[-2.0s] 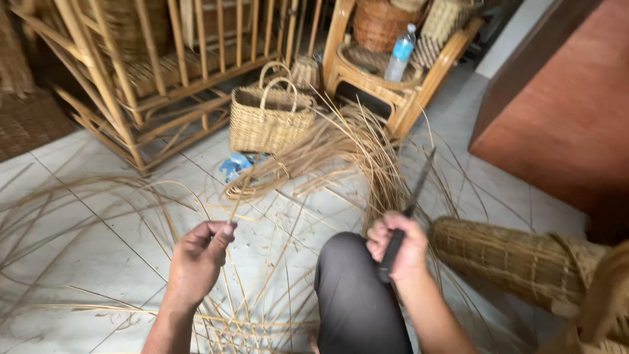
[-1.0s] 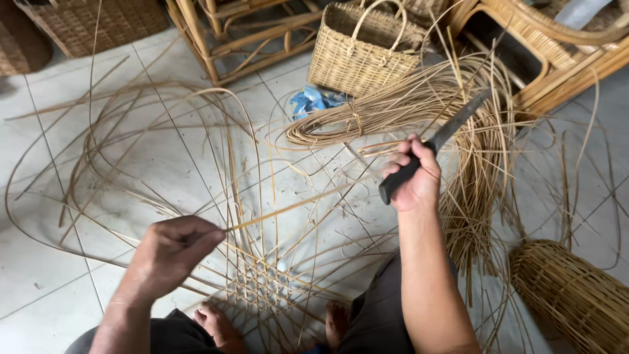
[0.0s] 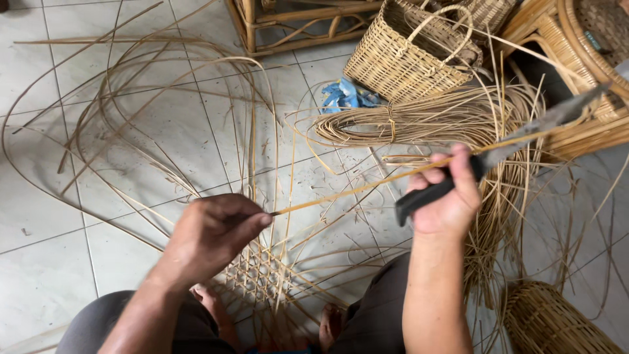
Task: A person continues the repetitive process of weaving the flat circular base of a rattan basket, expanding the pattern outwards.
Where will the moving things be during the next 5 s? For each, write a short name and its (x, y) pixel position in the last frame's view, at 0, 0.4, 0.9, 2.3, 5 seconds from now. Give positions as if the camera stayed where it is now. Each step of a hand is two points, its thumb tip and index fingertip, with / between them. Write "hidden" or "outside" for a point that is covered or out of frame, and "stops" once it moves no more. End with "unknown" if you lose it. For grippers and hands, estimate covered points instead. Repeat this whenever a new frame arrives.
black-handled knife: (496, 155) (406, 162) (407, 169) (362, 174) (362, 119)
long rattan strip: (364, 187) (363, 175) (360, 181) (359, 159) hidden
left hand: (266, 220)/(268, 224) (275, 221)/(264, 233) (284, 223)/(273, 237) (367, 175)/(344, 137) unknown
right hand: (463, 153)/(456, 147) (366, 174)/(367, 162) (363, 173)/(362, 175) (331, 179)/(319, 167) (327, 129)/(312, 117)

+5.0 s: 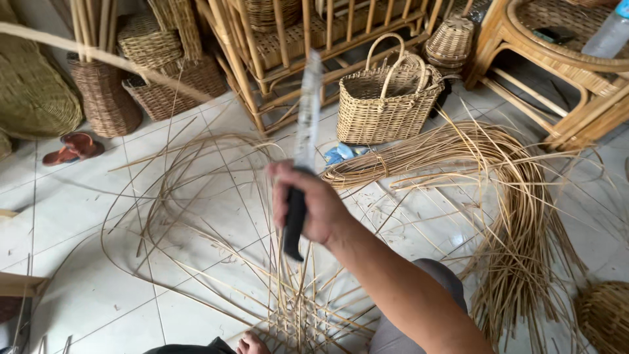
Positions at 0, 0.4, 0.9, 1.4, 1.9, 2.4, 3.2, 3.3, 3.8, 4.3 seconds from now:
black-handled knife: (304, 162) (369, 131) (499, 67) (535, 58) (438, 129) (312, 208) (327, 150) (314, 188) (319, 205) (336, 210)
long rattan strip: hidden (311, 248) (245, 138) (320, 135) (374, 96) (329, 201) (283, 205) (286, 201) (299, 218) (320, 225)
right hand: (280, 175)/(269, 170) (351, 116)/(345, 116) (475, 47)/(467, 51) (546, 29)/(531, 19) (414, 122)/(405, 123) (304, 220)/(304, 224) (329, 150)/(315, 147) (315, 185)/(301, 187) (307, 213)/(301, 210) (318, 224)/(312, 231)

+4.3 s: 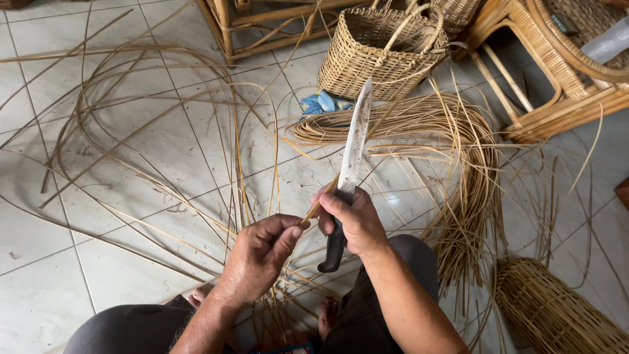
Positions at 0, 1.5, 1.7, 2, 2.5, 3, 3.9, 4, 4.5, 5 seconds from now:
black-handled knife: (347, 182) (325, 175) (308, 233) (332, 188) (323, 195) (295, 205) (280, 205) (280, 203) (276, 198) (418, 141)
long rattan strip: (324, 197) (311, 180) (318, 184) (319, 178) (315, 176) (314, 177) (312, 173) (311, 174) (304, 166) (281, 165)
left hand: (299, 230)/(307, 228) (279, 223)/(286, 220) (283, 220)/(289, 227) (281, 224)/(292, 228) (284, 231)/(293, 220) (278, 228)/(296, 218) (284, 214)/(284, 220) (284, 215)/(283, 220) (274, 218)/(283, 217) (243, 217)/(255, 211)
right hand: (323, 195)/(313, 202) (322, 185)/(304, 170) (307, 217)/(286, 197) (333, 194)/(310, 174) (324, 195)/(307, 174) (303, 222)/(291, 185) (287, 225)/(282, 184) (290, 223)/(286, 184) (285, 217)/(278, 191) (416, 143)/(401, 145)

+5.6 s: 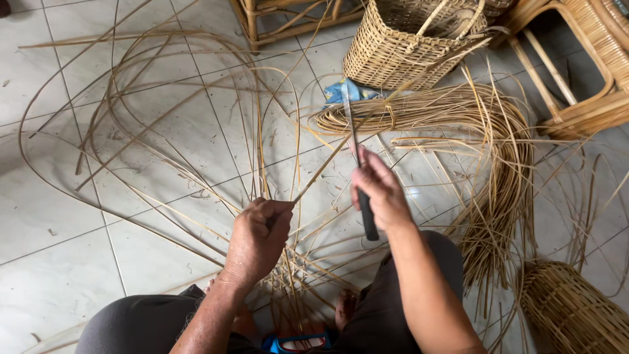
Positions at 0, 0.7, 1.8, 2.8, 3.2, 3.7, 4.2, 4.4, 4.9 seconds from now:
black-handled knife: (357, 162) (339, 210) (323, 191) (320, 190) (344, 192) (329, 211) (299, 231) (330, 250) (354, 183)
long rattan strip: (322, 167) (335, 182) (334, 173) (345, 173) (344, 183) (331, 187) (283, 203) (296, 198) (350, 183)
left hand: (288, 213)/(293, 208) (301, 223)/(311, 221) (299, 224)/(313, 215) (305, 222)/(310, 212) (312, 236)/(325, 229) (297, 219)/(301, 221) (229, 168)/(230, 164) (108, 158)/(110, 158) (314, 238)/(312, 213)
right hand: (346, 179)/(340, 160) (338, 212)/(319, 183) (331, 203)/(319, 176) (321, 207)/(318, 197) (324, 207)/(324, 197) (309, 222)/(299, 205) (297, 258)/(282, 248) (319, 264)/(311, 265) (325, 204)/(320, 192)

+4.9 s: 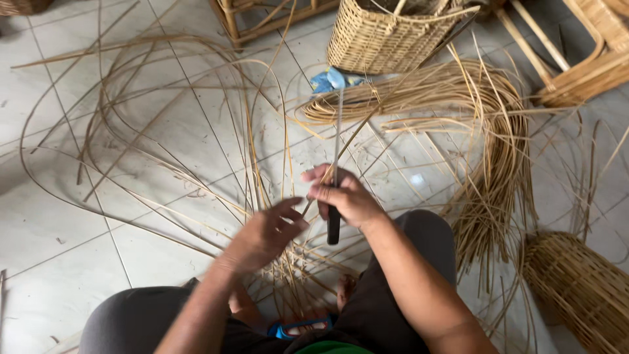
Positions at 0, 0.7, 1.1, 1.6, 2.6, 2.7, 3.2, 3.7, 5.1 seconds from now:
black-handled knife: (336, 167) (322, 179) (333, 216) (344, 234) (347, 224) (378, 157) (369, 161) (307, 222) (327, 210)
long rattan strip: (332, 167) (317, 160) (314, 179) (313, 190) (320, 190) (328, 183) (321, 197) (334, 180) (322, 186)
left hand: (300, 223)/(298, 200) (291, 208)/(303, 206) (279, 221)/(286, 211) (274, 259)/(280, 249) (269, 262)/(276, 248) (263, 274)/(266, 265) (259, 290)/(262, 285) (295, 233)/(300, 226) (290, 243)/(295, 241)
right hand: (309, 190)/(305, 179) (324, 189)/(301, 168) (320, 215)/(298, 181) (328, 230)/(304, 189) (335, 219)/(308, 187) (373, 172)/(352, 140) (366, 177)/(345, 147) (318, 234)/(293, 202) (321, 224)/(297, 191)

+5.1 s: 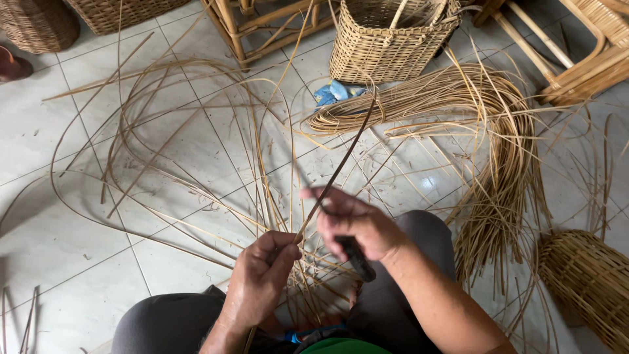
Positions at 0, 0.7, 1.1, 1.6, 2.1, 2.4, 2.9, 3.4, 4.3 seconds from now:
black-handled knife: (329, 216) (318, 257) (293, 266) (301, 249) (292, 262) (300, 249) (325, 243) (427, 153) (331, 235)
long rattan strip: (324, 195) (318, 211) (321, 210) (317, 213) (316, 219) (309, 206) (319, 218) (299, 219) (318, 228)
left hand: (296, 250)/(301, 247) (290, 262)/(293, 250) (286, 269)/(290, 274) (289, 269)/(298, 269) (290, 267)/(300, 260) (284, 267)/(293, 265) (291, 270)/(300, 266) (269, 289)/(277, 287) (288, 285)/(298, 281)
right hand: (324, 230)/(301, 200) (314, 253)/(293, 225) (313, 275)/(284, 243) (316, 263)/(291, 238) (310, 269)/(284, 245) (315, 261)/(296, 227) (301, 255)/(309, 260) (404, 153)/(397, 167) (311, 250)/(317, 261)

